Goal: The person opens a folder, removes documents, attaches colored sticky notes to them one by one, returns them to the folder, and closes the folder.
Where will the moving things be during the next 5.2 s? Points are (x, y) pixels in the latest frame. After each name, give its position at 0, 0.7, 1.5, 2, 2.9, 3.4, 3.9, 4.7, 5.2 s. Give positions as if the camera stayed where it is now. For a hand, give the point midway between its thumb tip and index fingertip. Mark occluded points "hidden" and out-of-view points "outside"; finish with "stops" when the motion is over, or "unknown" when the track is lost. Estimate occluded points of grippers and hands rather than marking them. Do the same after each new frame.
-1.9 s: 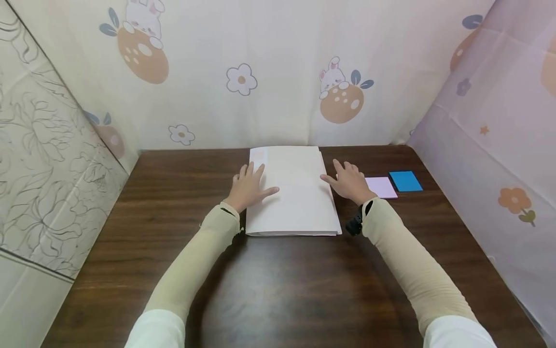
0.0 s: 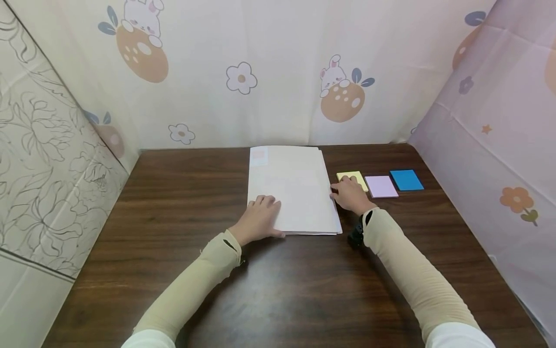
white folder: (291, 189) (291, 186) (284, 176) (265, 172) (232, 182) (238, 186) (246, 189) stops
left hand: (291, 222) (287, 221) (276, 214) (259, 206) (198, 177) (171, 188) (181, 205) (196, 211) (198, 192)
right hand: (340, 191) (339, 192) (331, 195) stops

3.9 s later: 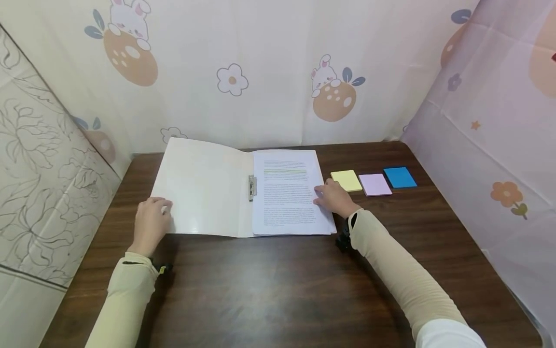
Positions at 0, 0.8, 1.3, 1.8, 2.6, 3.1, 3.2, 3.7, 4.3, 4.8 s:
left hand: (174, 208) (189, 214) (190, 195) (217, 185) (244, 187) (252, 192) (252, 193) (256, 199) (257, 200) (256, 192)

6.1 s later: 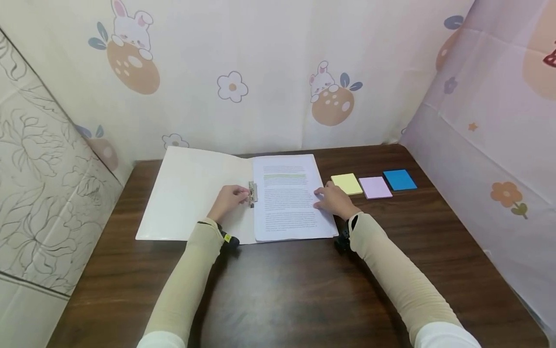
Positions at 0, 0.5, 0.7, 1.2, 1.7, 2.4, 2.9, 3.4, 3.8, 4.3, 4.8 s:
left hand: (256, 194) (255, 184) (255, 180) (255, 175) (254, 179) (256, 179) (259, 184) (258, 187) (259, 191) (262, 198) (263, 202)

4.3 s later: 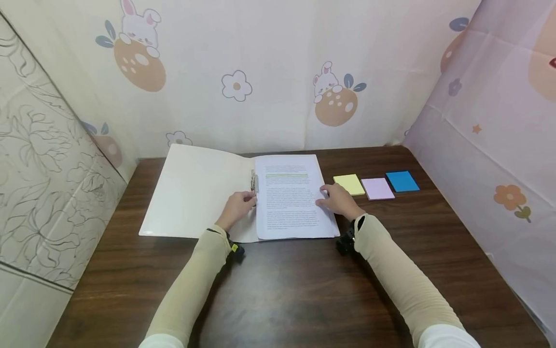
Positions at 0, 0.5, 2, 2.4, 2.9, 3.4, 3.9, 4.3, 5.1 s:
left hand: (264, 197) (265, 202) (270, 207) (270, 206) (270, 207) (268, 205) (253, 196) (239, 191) (192, 183)

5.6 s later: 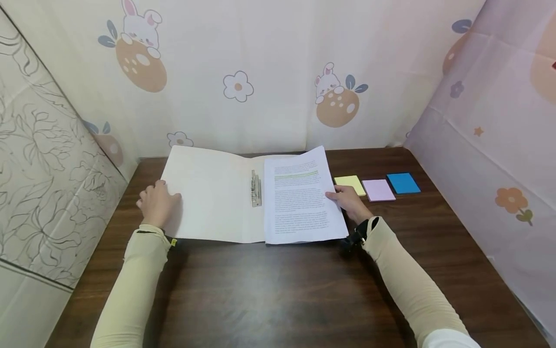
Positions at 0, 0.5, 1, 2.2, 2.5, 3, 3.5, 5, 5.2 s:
white folder: (243, 196) (244, 196) (219, 195) (182, 198) stops
left hand: (175, 189) (175, 186) (147, 175) (99, 176) (112, 174) (164, 175) (199, 184) (272, 199) (278, 202)
right hand: (336, 191) (335, 191) (337, 189) (342, 188) (342, 189) (343, 190) (344, 191) (350, 189) (351, 190)

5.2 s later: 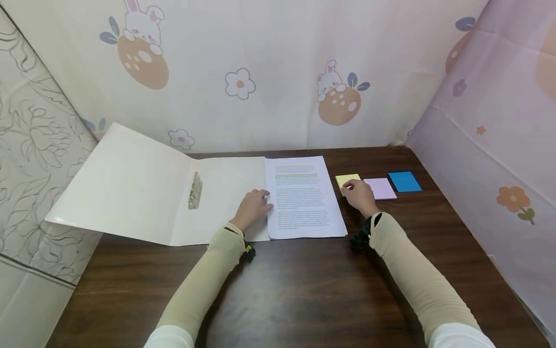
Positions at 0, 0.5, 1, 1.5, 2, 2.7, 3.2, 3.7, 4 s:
yellow sticky note pad: (349, 182) (349, 182) (349, 182) (348, 183) (347, 185) (349, 180) (344, 179) (337, 179) (332, 179)
right hand: (352, 188) (358, 187) (360, 188) (360, 186) (361, 190) (367, 176) (361, 174) (355, 175) (349, 174)

